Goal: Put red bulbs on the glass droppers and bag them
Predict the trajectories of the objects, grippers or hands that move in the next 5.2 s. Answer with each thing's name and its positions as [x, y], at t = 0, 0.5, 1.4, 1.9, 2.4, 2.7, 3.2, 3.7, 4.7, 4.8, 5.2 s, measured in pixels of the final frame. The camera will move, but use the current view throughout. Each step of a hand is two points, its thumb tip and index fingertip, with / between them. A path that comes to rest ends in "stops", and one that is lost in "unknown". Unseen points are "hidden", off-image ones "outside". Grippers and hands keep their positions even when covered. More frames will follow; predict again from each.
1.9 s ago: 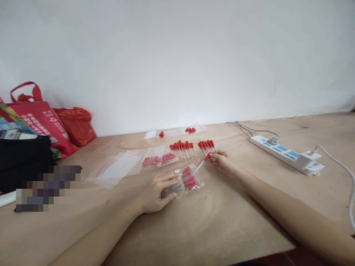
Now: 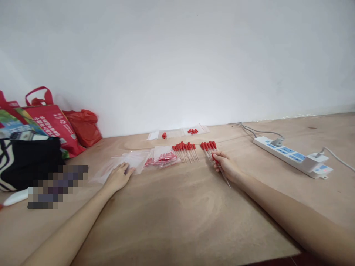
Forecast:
clear zip bag: hidden [125, 165] [184, 187] [185, 187] [184, 184] [184, 184] [189, 183] stops
glass dropper with red bulb: [223, 173] [223, 174] [208, 167] [202, 169] [192, 175] [189, 179] [190, 183] stops
glass dropper with red bulb: hidden hidden hidden hidden hidden hidden hidden [204, 150] [197, 171] [196, 172] [189, 180]
left hand: [132, 168]/[130, 164] [118, 163]/[121, 162] [184, 200]/[189, 182] [184, 199]/[188, 178] [187, 189]/[193, 173] [188, 192]/[192, 173] [178, 197]/[184, 183] [178, 194]/[184, 182] [178, 193]/[184, 177] [178, 193]/[184, 177] [178, 193]/[184, 181]
right hand: [213, 156]/[213, 155] [213, 156]/[212, 155] [215, 154]/[216, 154] [208, 158]/[210, 158] [198, 171]/[202, 169] [197, 176]/[198, 173] [204, 168]/[203, 172] [204, 149]/[204, 147] [199, 168]/[204, 167] [198, 171]/[202, 171] [208, 156]/[207, 157]

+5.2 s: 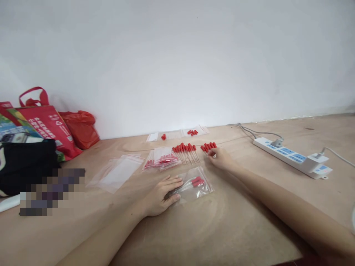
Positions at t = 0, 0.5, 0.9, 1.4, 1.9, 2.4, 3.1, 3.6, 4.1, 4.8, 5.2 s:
glass dropper with red bulb: hidden hidden [204, 157] [204, 153] [209, 161] [194, 177] [190, 183] [190, 183] hidden hidden hidden
glass dropper with red bulb: hidden hidden hidden hidden hidden hidden [205, 148] [212, 162] [197, 172] [189, 178] [189, 178]
right hand: [209, 158]/[208, 158] [204, 148]/[207, 144] [207, 155]/[205, 155] [205, 150]/[207, 144] [212, 156]/[214, 152] [198, 176]/[200, 176] [202, 154]/[201, 145] [213, 158]/[218, 155] [200, 170]/[203, 168] [204, 161]/[207, 164] [209, 152]/[211, 148]

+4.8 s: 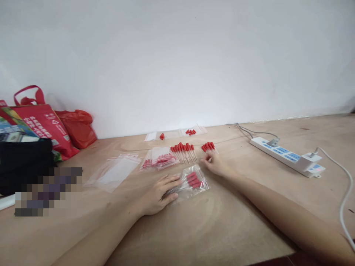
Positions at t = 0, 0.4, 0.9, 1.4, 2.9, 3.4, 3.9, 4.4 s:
clear zip bag: [188, 183] [188, 184] [189, 184] [188, 184] [186, 183] [187, 184] [183, 198] [134, 147]
glass dropper with red bulb: hidden [208, 150] [211, 162] [207, 168] [191, 186] hidden hidden hidden
left hand: [177, 195]/[184, 182] [176, 195]/[183, 184] [176, 195]/[184, 183] [176, 194]/[184, 183] [175, 193]/[183, 181] [175, 196]/[184, 183] [196, 197]/[196, 184] [142, 148]/[141, 146]
right hand: [202, 160]/[205, 163] [207, 152]/[209, 148] [210, 159]/[214, 148] [204, 167]/[208, 158] [197, 182]/[201, 186] [194, 181]/[198, 170] [194, 189]/[195, 184] [195, 182]/[197, 181]

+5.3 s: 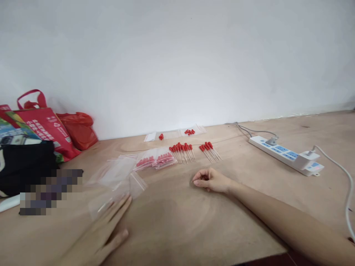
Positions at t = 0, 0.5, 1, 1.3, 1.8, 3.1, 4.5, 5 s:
clear zip bag: [118, 196] [186, 182] [187, 182] [186, 181] hidden [185, 179] stops
glass dropper with red bulb: hidden hidden [195, 148] [209, 159] [211, 160] [192, 179] [188, 183] [188, 183]
glass dropper with red bulb: hidden hidden hidden hidden hidden hidden [197, 148] [205, 163]
left hand: [125, 232]/[131, 200] [191, 226]/[198, 191] [192, 226]/[198, 193] [190, 211]/[195, 188] unknown
right hand: [193, 185]/[194, 184] [196, 155]/[195, 151] [193, 152]/[194, 143] [206, 157]/[211, 144] [209, 161]/[214, 148] [199, 174]/[199, 175] [198, 152]/[197, 145] [205, 160]/[210, 152]

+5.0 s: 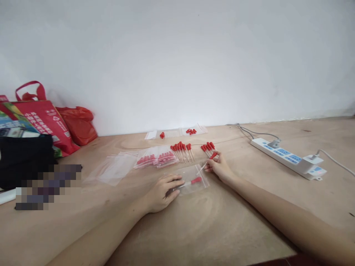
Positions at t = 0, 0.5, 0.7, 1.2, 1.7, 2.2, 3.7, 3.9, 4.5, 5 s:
glass dropper with red bulb: [207, 163] [193, 175] [190, 178] [187, 180] [187, 180] [187, 180] hidden hidden hidden hidden
glass dropper with red bulb: hidden hidden hidden hidden [205, 154] [206, 163] [186, 177] [186, 177] [186, 177] hidden
glass dropper with red bulb: hidden hidden hidden hidden hidden [203, 153] hidden [211, 160] [204, 162] [193, 170]
right hand: [207, 160]/[212, 152] [198, 172]/[200, 170] [197, 176]/[197, 173] [207, 152]/[206, 151] [203, 155]/[203, 143] [206, 161]/[211, 155] unknown

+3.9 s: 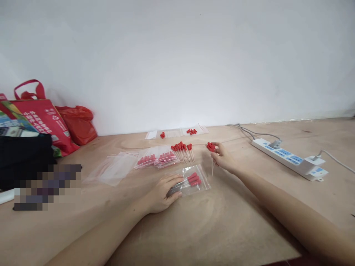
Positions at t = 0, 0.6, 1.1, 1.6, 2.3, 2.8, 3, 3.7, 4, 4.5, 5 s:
glass dropper with red bulb: [212, 160] [206, 163] [194, 171] [188, 174] hidden hidden hidden hidden hidden hidden hidden
glass dropper with red bulb: hidden hidden hidden hidden [214, 153] [213, 152] [212, 154] [211, 163] [208, 168] [198, 174] [191, 178]
left hand: [181, 193]/[187, 182] [181, 193]/[186, 182] [181, 193]/[186, 182] [180, 192]/[186, 181] [180, 193]/[186, 181] [180, 194]/[186, 181] [179, 193]/[188, 184] [179, 192]/[187, 187] [179, 191]/[186, 184] [178, 188]/[182, 175] [179, 189]/[184, 177]
right hand: [210, 154]/[210, 145] [209, 157]/[213, 156] [199, 167]/[202, 167] [194, 171]/[195, 171] [214, 150]/[216, 151] [211, 152]/[212, 156] [208, 157]/[208, 151] [207, 163]/[213, 150] [207, 164]/[211, 159] [204, 166]/[209, 165] [198, 173]/[199, 176]

